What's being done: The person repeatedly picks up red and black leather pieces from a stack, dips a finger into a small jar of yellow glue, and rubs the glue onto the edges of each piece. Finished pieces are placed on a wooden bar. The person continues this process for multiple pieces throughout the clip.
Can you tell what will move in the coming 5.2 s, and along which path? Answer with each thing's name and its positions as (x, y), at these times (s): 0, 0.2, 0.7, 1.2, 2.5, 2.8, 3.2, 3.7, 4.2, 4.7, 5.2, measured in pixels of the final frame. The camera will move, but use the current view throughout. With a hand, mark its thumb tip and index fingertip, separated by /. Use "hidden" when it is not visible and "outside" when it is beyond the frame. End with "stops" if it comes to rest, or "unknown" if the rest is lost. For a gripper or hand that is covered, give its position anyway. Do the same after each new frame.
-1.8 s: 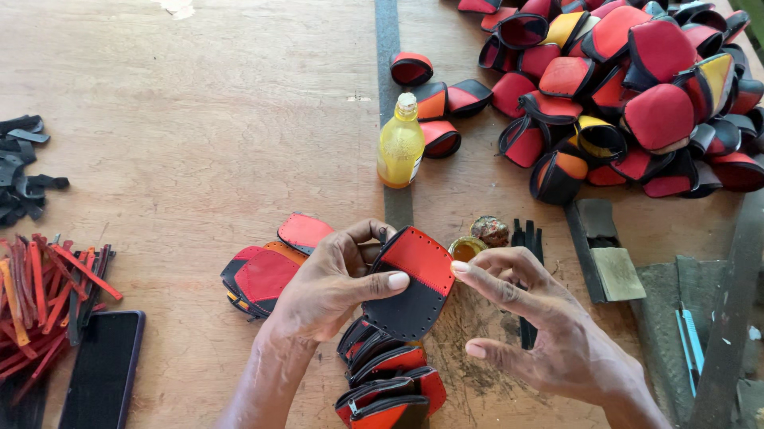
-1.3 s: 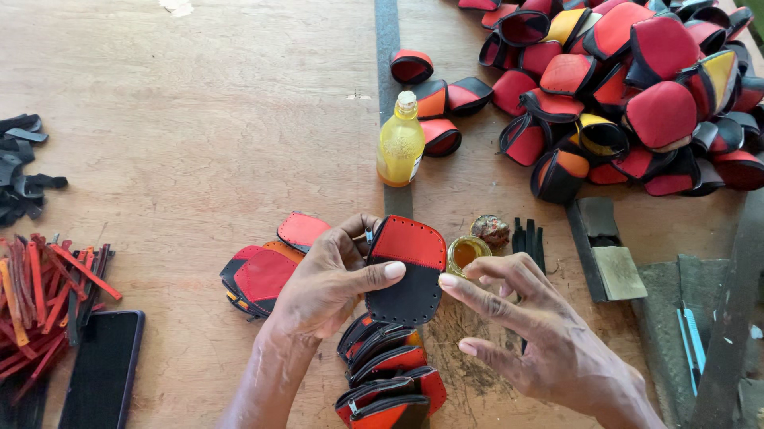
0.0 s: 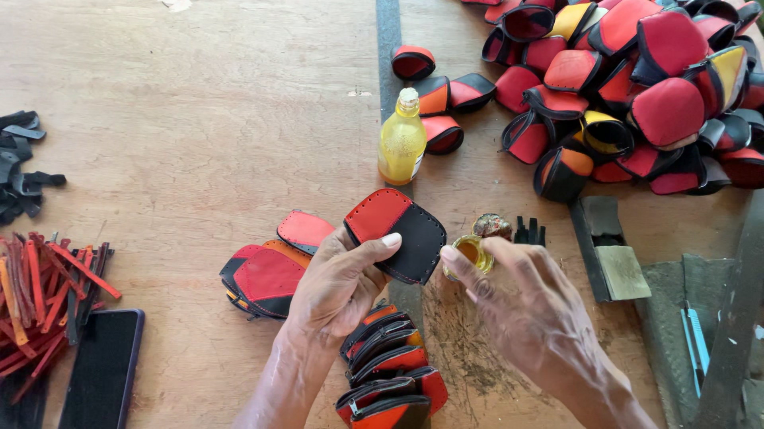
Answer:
half red, half black leather pouch: (396, 235) (395, 235) (395, 234) (390, 222) (414, 179) (416, 181) (409, 181) stops
red leather pouch with black corner: (306, 232) (306, 232) (306, 232) (306, 232) (306, 232) (306, 232) (306, 232) (315, 234) (379, 247) (408, 264) (430, 316)
left hand: (391, 236)/(399, 209) (391, 235)/(398, 210) (389, 235)/(399, 213) (383, 223)/(384, 200) (409, 180)/(423, 158) (407, 182)/(425, 158) (390, 183)/(389, 175) (332, 237)/(304, 194) (374, 246)/(367, 225) (405, 270)/(403, 243) (434, 317)/(446, 304)
right hand: (483, 301)/(449, 260) (482, 306)/(447, 262) (491, 304)/(442, 261) (478, 314)/(449, 277) (492, 295)/(481, 260) (493, 294)/(483, 259) (491, 297)/(484, 263) (489, 309)/(482, 266) (476, 294)/(468, 251) (504, 307)/(503, 274) (484, 397)/(474, 273)

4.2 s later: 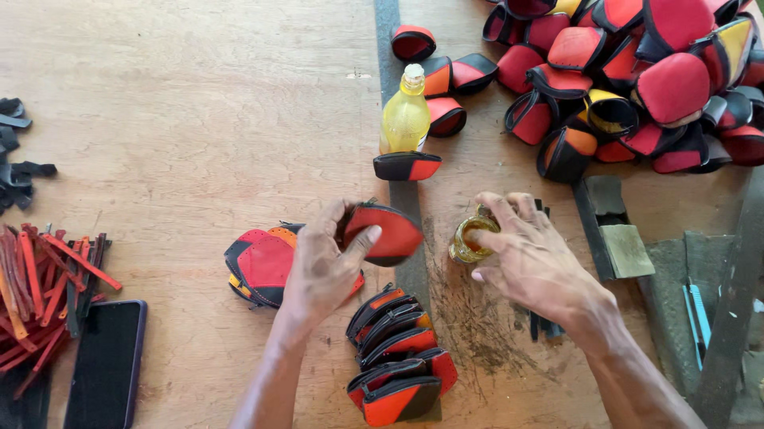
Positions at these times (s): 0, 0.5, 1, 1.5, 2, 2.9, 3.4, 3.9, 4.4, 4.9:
red leather pouch with black corner: (382, 235) (412, 251) (437, 302) (439, 317) (434, 313) (424, 317) (428, 317) (425, 290) (424, 272) (422, 273)
left hand: (376, 234)/(369, 213) (409, 257)/(406, 230) (440, 303)/(452, 289) (444, 320)/(467, 303) (437, 317)/(446, 301) (429, 329)/(439, 307) (435, 325)/(449, 298) (429, 280)/(438, 268) (430, 268)/(437, 248) (428, 267)/(433, 247)
right hand: (479, 280)/(471, 237) (509, 291)/(508, 258) (493, 380)/(479, 258) (490, 388)/(462, 277) (478, 368)/(467, 292) (493, 317)/(461, 276) (474, 318)/(454, 277) (480, 326)/(453, 303) (504, 291)/(487, 238) (507, 288)/(503, 248)

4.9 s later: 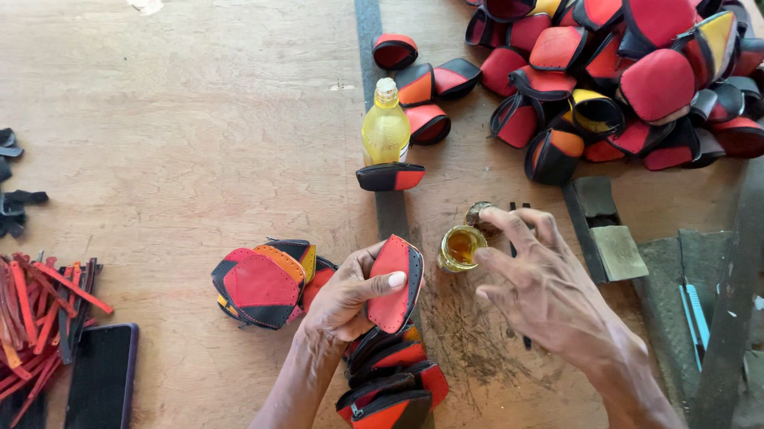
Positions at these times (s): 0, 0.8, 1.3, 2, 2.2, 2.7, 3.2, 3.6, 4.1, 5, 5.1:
red leather pouch with black corner: (395, 284) (401, 305) (399, 306) (411, 346) (400, 332) (386, 313) (404, 354) (397, 295) (409, 284) (412, 290) (414, 293)
left hand: (402, 278)/(409, 257) (407, 295)/(420, 272) (404, 293)/(419, 277) (415, 336)/(433, 311) (404, 322)/(422, 294) (389, 296)/(401, 279) (410, 352)/(433, 318) (397, 279)/(410, 268) (407, 286)/(418, 252) (412, 293)/(422, 258) (414, 296)/(425, 261)
right hand: (483, 296)/(479, 255) (446, 381)/(431, 272) (451, 337)/(437, 290) (435, 346)/(420, 284) (441, 353)/(427, 290) (421, 356)/(408, 307) (435, 391)/(414, 303) (428, 365)/(407, 318) (486, 295)/(471, 247) (502, 339)/(508, 253) (473, 378)/(452, 275)

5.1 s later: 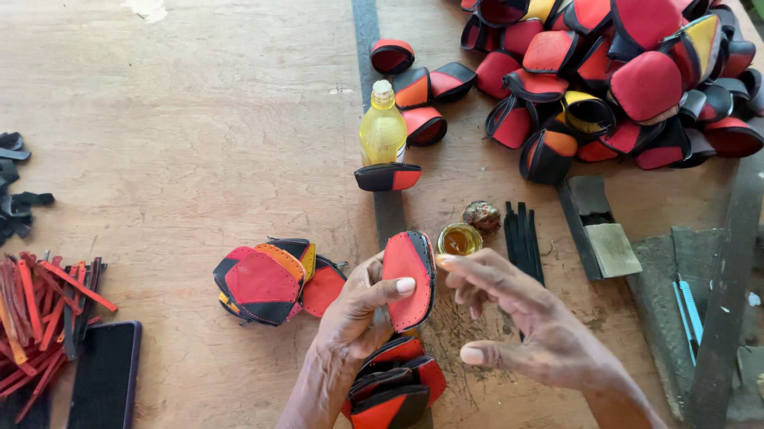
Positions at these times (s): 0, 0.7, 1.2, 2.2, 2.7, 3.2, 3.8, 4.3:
red leather pouch with black corner: (408, 281) (402, 284) (393, 284) (386, 269) (388, 269) (391, 270) (382, 267) (382, 258)
left hand: (409, 283)/(419, 250) (402, 288)/(413, 253) (395, 283)/(404, 256) (385, 262)/(390, 246) (387, 262)/(392, 246) (390, 265)/(396, 245) (381, 261)/(387, 243) (377, 256)/(383, 242)
right hand: (465, 357)/(444, 261) (440, 343)/(417, 315) (446, 331)/(425, 282) (473, 281)/(452, 239) (478, 295)/(470, 260) (458, 350)/(450, 246) (431, 339)/(409, 288) (455, 300)/(426, 266)

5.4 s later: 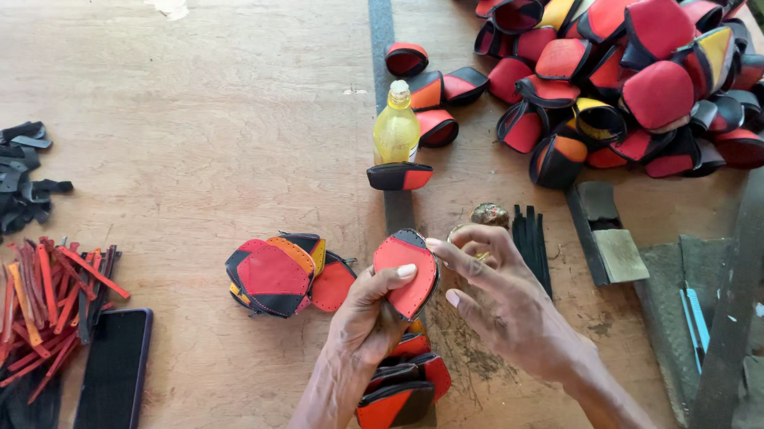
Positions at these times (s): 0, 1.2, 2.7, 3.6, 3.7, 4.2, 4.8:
red leather pouch with black corner: (405, 274) (401, 317) (402, 314) (399, 288) (398, 287) (401, 287) (399, 276)
left hand: (406, 267)/(415, 248) (410, 318)/(422, 287) (405, 310)/(419, 283) (400, 291)/(399, 256) (398, 290)/(398, 252) (401, 287)/(399, 249) (397, 274)/(395, 235)
right hand: (451, 298)/(432, 242) (462, 326)/(449, 275) (481, 318)/(459, 283) (484, 353)/(438, 340) (480, 335)/(451, 321) (475, 330)/(450, 293) (468, 328)/(447, 278)

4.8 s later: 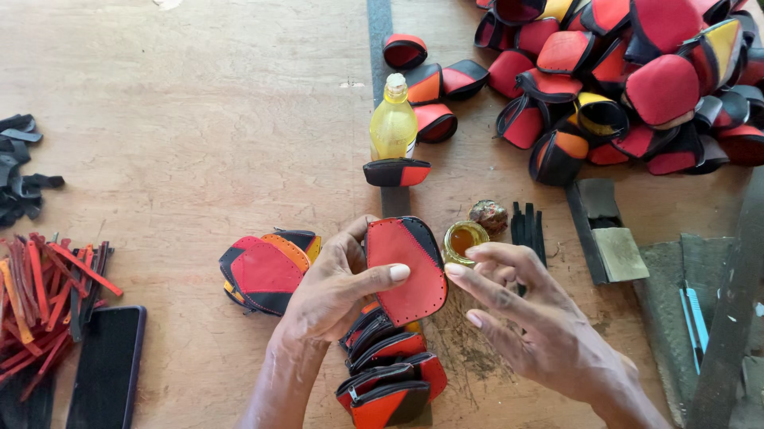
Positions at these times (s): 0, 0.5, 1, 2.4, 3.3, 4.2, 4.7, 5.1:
red leather pouch with black corner: (405, 269) (397, 257) (394, 248) (396, 242) (399, 232) (414, 215) (409, 260) (407, 302)
left hand: (403, 268)/(400, 228) (398, 259)/(395, 222) (398, 251)/(395, 222) (403, 248)/(396, 217) (404, 235)/(388, 203) (381, 241)/(398, 214) (410, 261)/(402, 248) (416, 286)/(424, 271)
right hand: (473, 323)/(454, 272) (480, 315)/(450, 270) (485, 313)/(452, 260) (489, 301)/(455, 259) (483, 295)/(470, 257) (494, 269)/(477, 234) (542, 282)/(546, 230) (487, 324)/(465, 273)

